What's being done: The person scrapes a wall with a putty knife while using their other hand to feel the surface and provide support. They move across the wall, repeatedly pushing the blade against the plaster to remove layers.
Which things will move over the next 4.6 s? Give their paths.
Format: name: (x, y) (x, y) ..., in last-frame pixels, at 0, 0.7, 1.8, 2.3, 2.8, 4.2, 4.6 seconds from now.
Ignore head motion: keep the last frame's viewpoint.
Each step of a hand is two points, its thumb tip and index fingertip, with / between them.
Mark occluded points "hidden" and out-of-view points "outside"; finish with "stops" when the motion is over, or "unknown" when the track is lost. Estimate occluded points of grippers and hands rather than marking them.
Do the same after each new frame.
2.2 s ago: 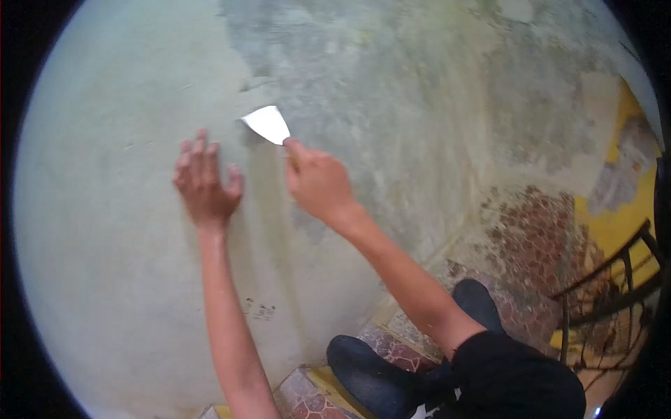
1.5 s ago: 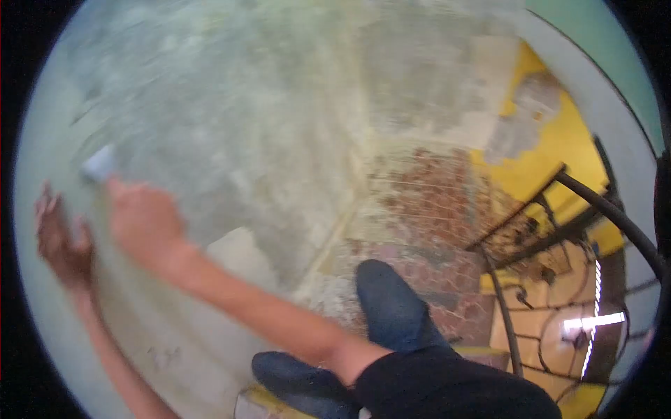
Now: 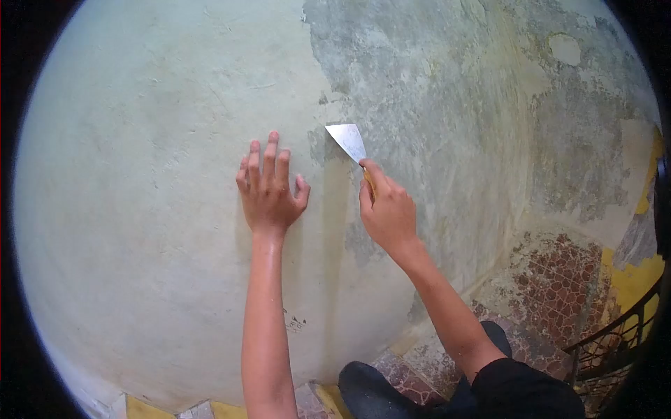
putty knife with yellow handle: (356, 154) (355, 149) (351, 145) (354, 155) (354, 152) (361, 150) (378, 144)
right hand: (364, 183)/(364, 161) (365, 180)/(363, 157) (359, 179)/(360, 157) (361, 185)/(362, 165) (360, 182)/(361, 162) (376, 178)/(372, 161) (397, 164)/(388, 148)

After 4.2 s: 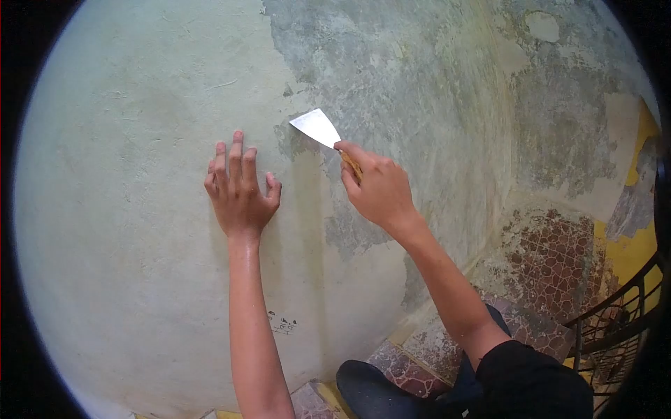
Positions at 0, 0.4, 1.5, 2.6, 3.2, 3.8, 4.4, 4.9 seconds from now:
putty knife with yellow handle: (330, 139) (348, 132) (438, 222) (410, 225) (499, 294) (397, 221) (373, 179) (368, 155)
right hand: (349, 167)/(343, 150) (370, 151)/(359, 135) (443, 235)/(444, 223) (427, 252)/(420, 233) (503, 312)/(504, 300) (412, 244)/(409, 225) (392, 188)/(392, 176) (389, 156)/(383, 146)

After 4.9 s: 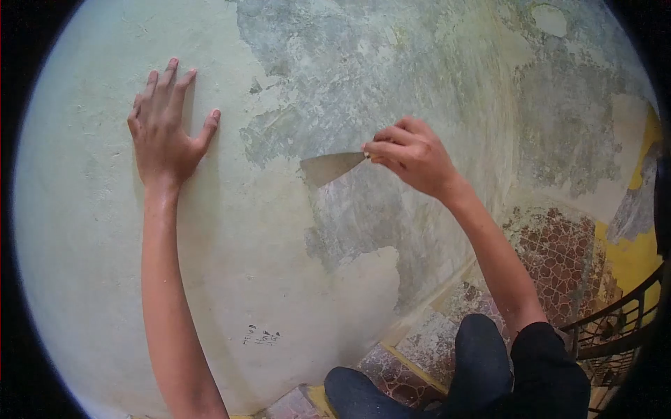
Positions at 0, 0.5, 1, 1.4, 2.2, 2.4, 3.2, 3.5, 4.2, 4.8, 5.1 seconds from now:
putty knife with yellow handle: (351, 160) (353, 155) (329, 186) (335, 168) (378, 230) (374, 244) (354, 242) (353, 245) (344, 255) stops
left hand: (208, 112)/(193, 70) (207, 112)/(192, 71) (206, 111)/(192, 71) (206, 112)/(192, 72) (209, 110)/(192, 73) (210, 109)/(191, 71) (206, 109)/(191, 75) (202, 118)/(177, 89) (202, 112)/(188, 79) (199, 116)/(186, 85) (201, 117)/(187, 88)
right hand: (377, 161)/(369, 149) (374, 157)/(369, 147) (353, 180)/(343, 174) (363, 166)/(357, 157) (398, 248)/(395, 231) (394, 260)/(391, 245) (364, 257)/(367, 246) (362, 261)/(367, 250) (352, 271)/(358, 263) (345, 277)/(353, 270) (346, 275)/(353, 268)

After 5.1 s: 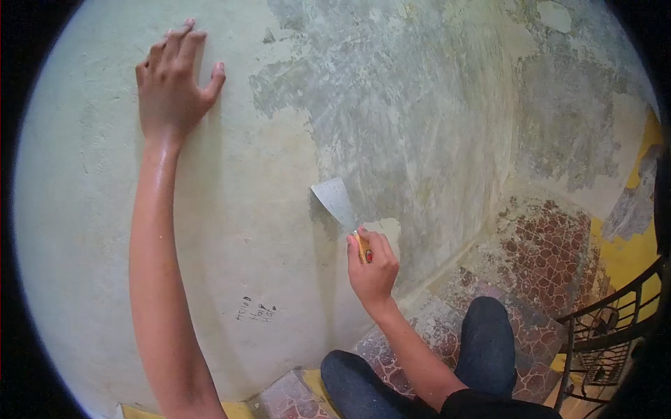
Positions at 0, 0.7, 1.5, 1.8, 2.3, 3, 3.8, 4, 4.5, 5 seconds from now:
putty knife with yellow handle: (347, 219) (428, 212) (370, 233) (353, 208) (353, 211) (342, 222) (381, 205) (369, 218) (355, 213) (341, 175)
left hand: (209, 64)/(200, 33) (269, 183)/(265, 131) (246, 136)/(233, 77) (244, 132)/(229, 77) (230, 128)/(217, 79) (226, 128)/(212, 90) (226, 134)/(210, 93) (225, 131)/(212, 90) (227, 131)/(215, 85) (226, 128)/(217, 84)
right hand: (351, 238)/(359, 232) (432, 230)/(432, 232) (383, 257)/(384, 242) (364, 235)/(364, 217) (368, 238)/(366, 220) (351, 246)/(351, 233) (397, 221)/(396, 214) (381, 231)/(381, 225) (364, 227)/(366, 229) (346, 195)/(348, 197)

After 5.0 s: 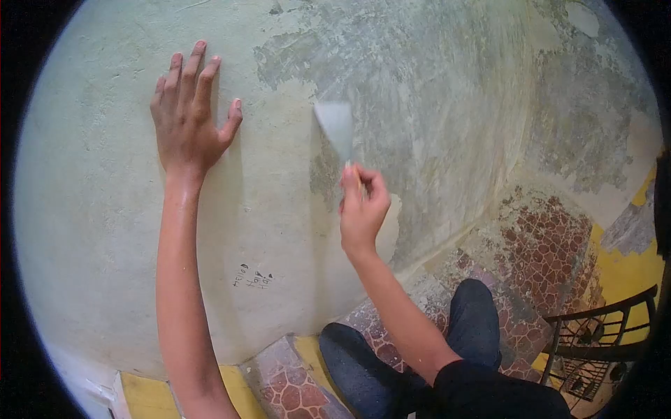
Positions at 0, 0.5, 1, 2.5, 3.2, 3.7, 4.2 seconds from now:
putty knife with yellow handle: (344, 150) (356, 184) (366, 171) (366, 167) (369, 168) (384, 180) (348, 173)
left hand: (229, 100)/(220, 57) (229, 99)/(219, 58) (229, 100)/(217, 60) (228, 102)/(214, 65) stops
right hand: (347, 171)/(349, 172) (368, 198)/(372, 194) (381, 181)/(388, 176) (381, 177)/(390, 173) (384, 179)/(390, 173) (397, 192)/(402, 186) (364, 184)/(373, 179)

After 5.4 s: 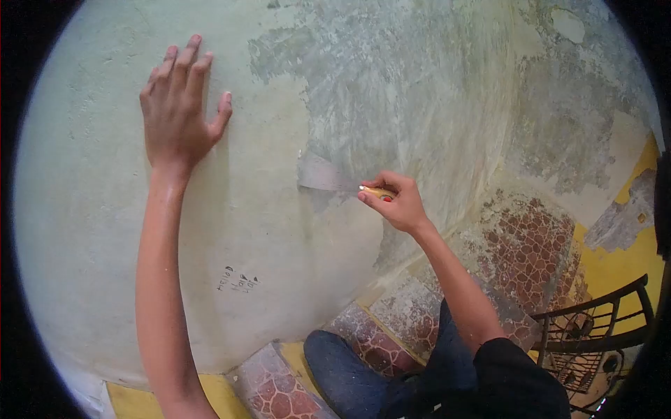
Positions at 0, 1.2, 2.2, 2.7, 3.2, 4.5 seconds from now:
putty knife with yellow handle: (347, 183) (383, 217) (353, 162) (361, 154) (349, 157) (360, 150)
left hand: (216, 92)/(209, 54) (218, 94)/(210, 53) (158, 76)/(142, 27) (161, 78)/(144, 34) (161, 78)/(141, 36) (156, 84)/(139, 45)
right hand: (356, 195)/(367, 192) (395, 227)/(404, 220) (372, 169)/(381, 163) (371, 164)/(381, 155) (364, 166)/(375, 159) (372, 157)/(379, 158)

